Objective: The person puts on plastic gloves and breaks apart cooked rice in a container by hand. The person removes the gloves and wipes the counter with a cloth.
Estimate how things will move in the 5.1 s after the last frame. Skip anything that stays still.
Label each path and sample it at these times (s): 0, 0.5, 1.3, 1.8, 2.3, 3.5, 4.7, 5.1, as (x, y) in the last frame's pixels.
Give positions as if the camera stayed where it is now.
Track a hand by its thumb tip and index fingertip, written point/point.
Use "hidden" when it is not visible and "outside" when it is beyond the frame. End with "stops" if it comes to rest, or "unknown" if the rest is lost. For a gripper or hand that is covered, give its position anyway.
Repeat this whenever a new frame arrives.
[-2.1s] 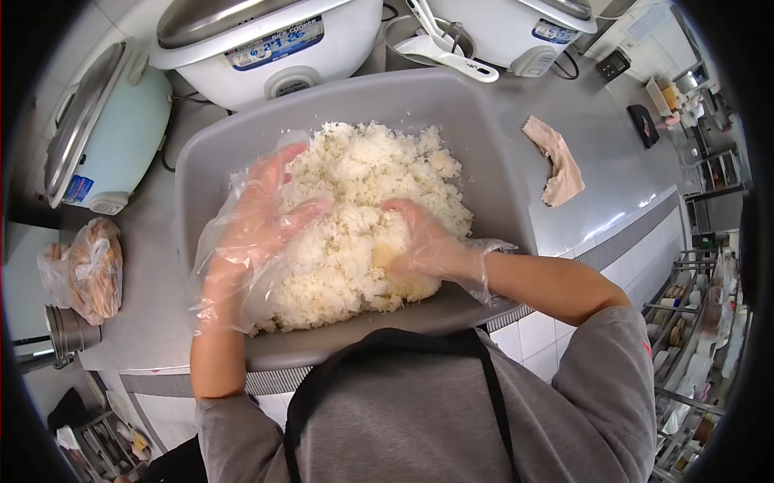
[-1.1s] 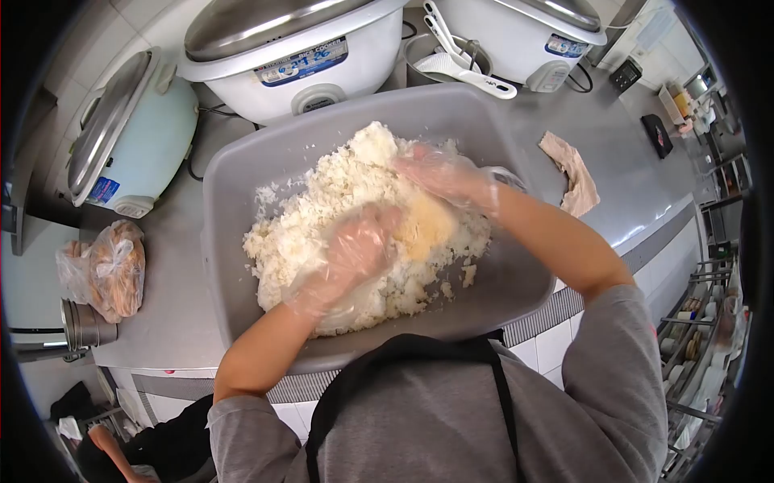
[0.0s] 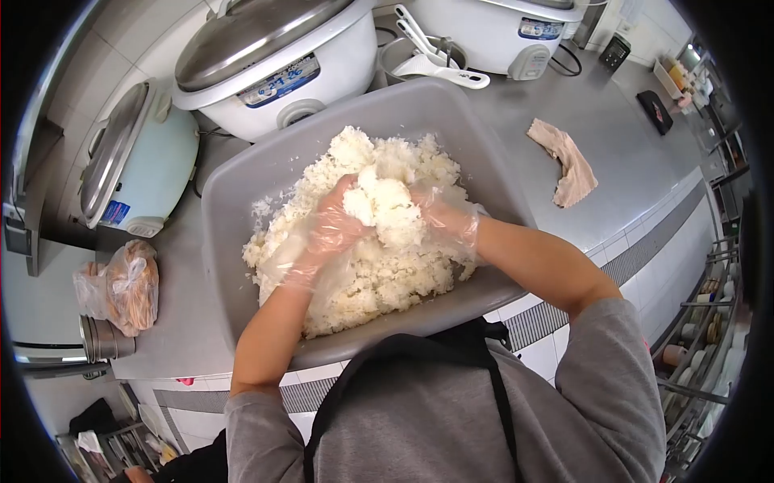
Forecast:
cooked white rice: (363, 232) (364, 229) (354, 223) (361, 226) (355, 230) (354, 240) (352, 231) (342, 233)
left hand: (378, 222)/(362, 178) (371, 218)/(345, 182) (392, 242)/(380, 187) (355, 221)/(340, 187) (342, 150)/(332, 141) (317, 181)/(303, 159) (330, 234)/(326, 204) (324, 302)/(305, 225)
right hand: (396, 189)/(382, 196) (397, 193)/(405, 156) (383, 250)/(371, 226) (401, 239)/(406, 211) (362, 126)/(356, 143) (384, 158)/(379, 162) (395, 202)/(392, 197) (415, 236)/(435, 202)

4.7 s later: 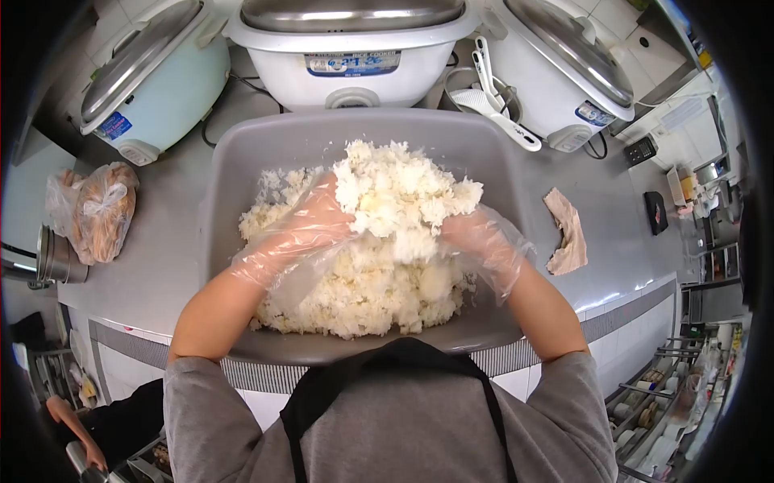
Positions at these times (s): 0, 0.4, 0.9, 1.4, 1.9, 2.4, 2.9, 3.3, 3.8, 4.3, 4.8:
cooked white rice: (373, 242) (368, 242) (370, 234) (378, 245) (373, 241) (369, 233) (374, 250) (369, 243) (390, 239) (384, 250) (368, 247)
left hand: (351, 238)/(354, 205) (332, 308)/(336, 222) (390, 305)/(401, 232) (404, 210)/(380, 175) (377, 294)/(346, 242) (378, 296)/(384, 271) (410, 231)/(399, 212) (359, 287)/(352, 216) (430, 249)/(420, 174) (389, 207)/(362, 173) (357, 181)/(338, 149)
right hand: (425, 228)/(421, 221) (439, 269)/(456, 238) (398, 295)/(396, 241) (419, 230)/(407, 201) (436, 267)/(451, 219) (400, 290)/(402, 278) (418, 201)/(424, 203) (409, 238)/(417, 191) (423, 229)/(416, 187) (434, 228)/(426, 202) (399, 191)/(413, 157)

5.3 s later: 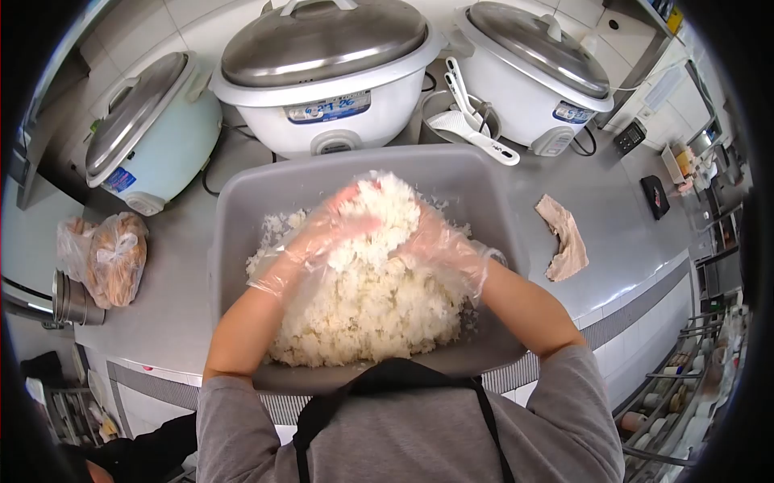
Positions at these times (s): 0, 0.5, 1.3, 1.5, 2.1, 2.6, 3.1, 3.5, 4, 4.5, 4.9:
cooked white rice: (369, 280) (360, 300) (352, 322) (349, 328) (319, 312) (302, 299) (290, 295) (292, 308) (339, 293) (350, 289) (338, 276)
left hand: (380, 223)/(368, 187) (351, 226)/(341, 204) (387, 292)/(374, 230) (364, 260)/(361, 226) (273, 305)/(272, 270) (226, 247)/(223, 238) (259, 315)/(263, 279) (287, 300)/(278, 253) (385, 265)/(378, 225) (345, 250)/(354, 226) (331, 340)/(332, 268)
right hand: (381, 248)/(377, 187) (367, 254)/(381, 211) (377, 318)/(375, 263) (366, 282)/(383, 244) (288, 255)/(288, 217) (252, 290)/(247, 272) (296, 336)/(287, 295) (288, 297)/(295, 246) (406, 259)/(413, 236) (419, 268)/(425, 239) (380, 316)/(343, 282)

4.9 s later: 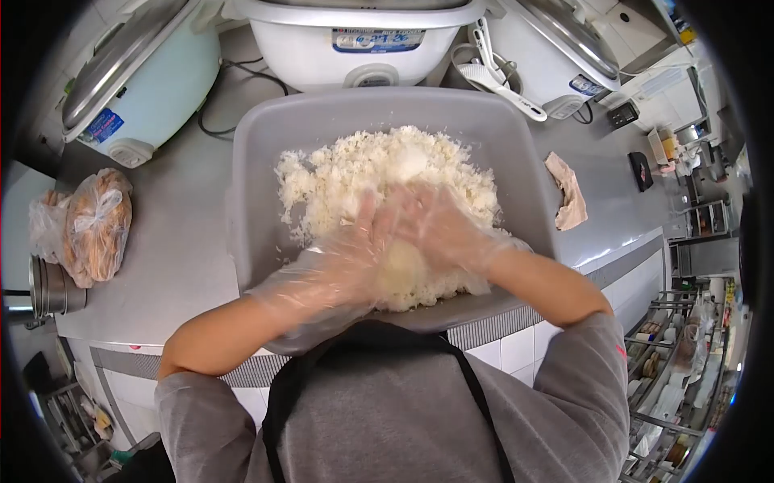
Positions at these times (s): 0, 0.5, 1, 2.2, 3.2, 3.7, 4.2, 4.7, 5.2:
cooked white rice: (389, 211) (389, 220) (393, 220) (411, 209) (391, 210) (395, 212) (391, 215) (389, 215) (379, 207)
left hand: (386, 281)/(386, 202) (382, 223)/(367, 168) (367, 222)/(359, 174) (424, 201)/(408, 160) (379, 288)/(365, 265) (401, 231)/(365, 191) (404, 191)/(392, 156) (324, 243)/(312, 226) (368, 239)/(357, 188)
right hand: (429, 253)/(391, 219) (403, 201)/(406, 159) (431, 169)/(439, 153) (420, 223)/(439, 147) (414, 287)/(426, 207) (383, 261)/(376, 192) (411, 244)/(409, 199) (412, 129)/(413, 122) (360, 239)/(342, 181)

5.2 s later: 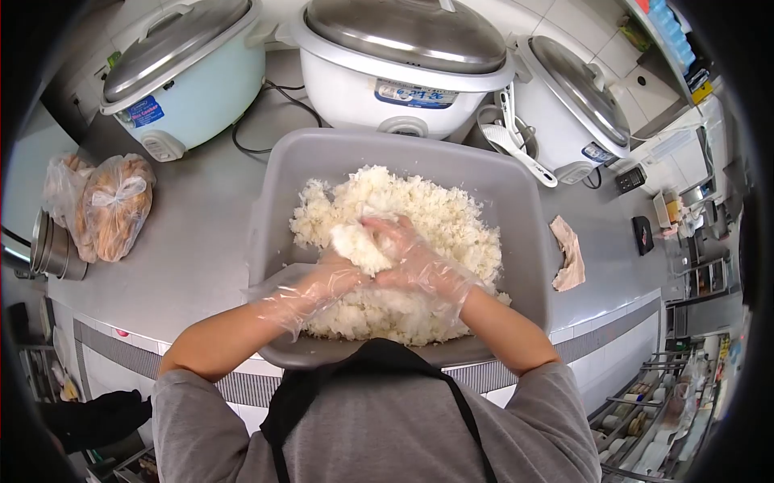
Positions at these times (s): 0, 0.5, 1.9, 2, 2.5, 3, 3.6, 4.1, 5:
cooked white rice: (397, 251) (395, 262) (393, 262) (388, 260) (378, 262) (393, 265) (403, 254) (398, 260) (390, 258)
left hand: (383, 279)/(378, 231) (415, 234)/(409, 212) (363, 204)/(349, 205) (341, 178)/(330, 189) (329, 196)/(322, 179) (387, 243)/(376, 204) (456, 217)/(456, 202) (386, 238)/(382, 198) (409, 211)/(385, 178)
right hand: (375, 278)/(367, 222) (452, 222)/(459, 200) (412, 210)/(406, 198) (392, 184)/(388, 173) (346, 286)/(336, 277) (456, 277)/(456, 241) (434, 245)/(454, 199) (481, 261)/(486, 234) (415, 240)/(410, 231)

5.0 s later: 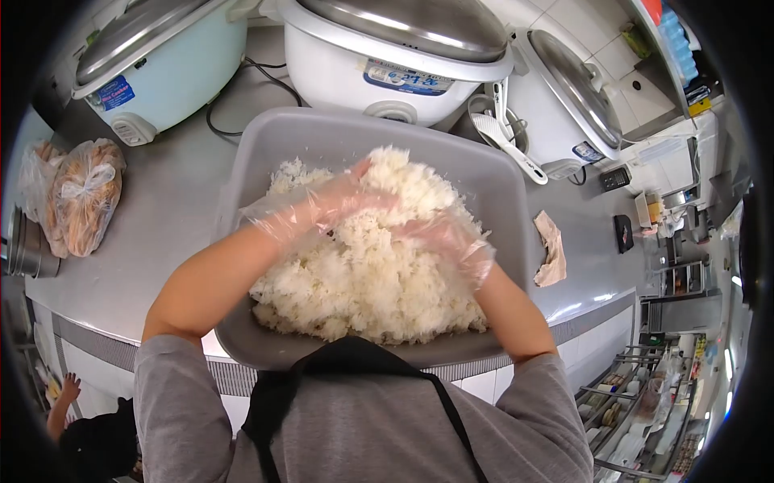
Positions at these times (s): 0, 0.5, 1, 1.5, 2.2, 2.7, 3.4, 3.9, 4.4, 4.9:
cooked white rice: (373, 254) (379, 259) (381, 258) (383, 279) (387, 264) (384, 259) (388, 262) (387, 258) (383, 256) (396, 257)
left hand: (396, 206)/(370, 167) (362, 223)/(363, 193) (379, 206)/(369, 171) (393, 202)/(396, 169) (327, 258)/(356, 215) (388, 314)/(380, 240) (388, 205)/(381, 193) (310, 283)/(298, 229) (359, 345)/(343, 287) (389, 245)/(387, 217)
right hand: (399, 235)/(394, 224) (439, 265)/(422, 222) (404, 225)/(409, 180) (403, 222)/(393, 178) (451, 262)/(467, 220) (380, 308)/(385, 241) (412, 220)/(427, 193) (463, 289)/(471, 256) (394, 345)/(416, 273) (398, 254)/(418, 192)

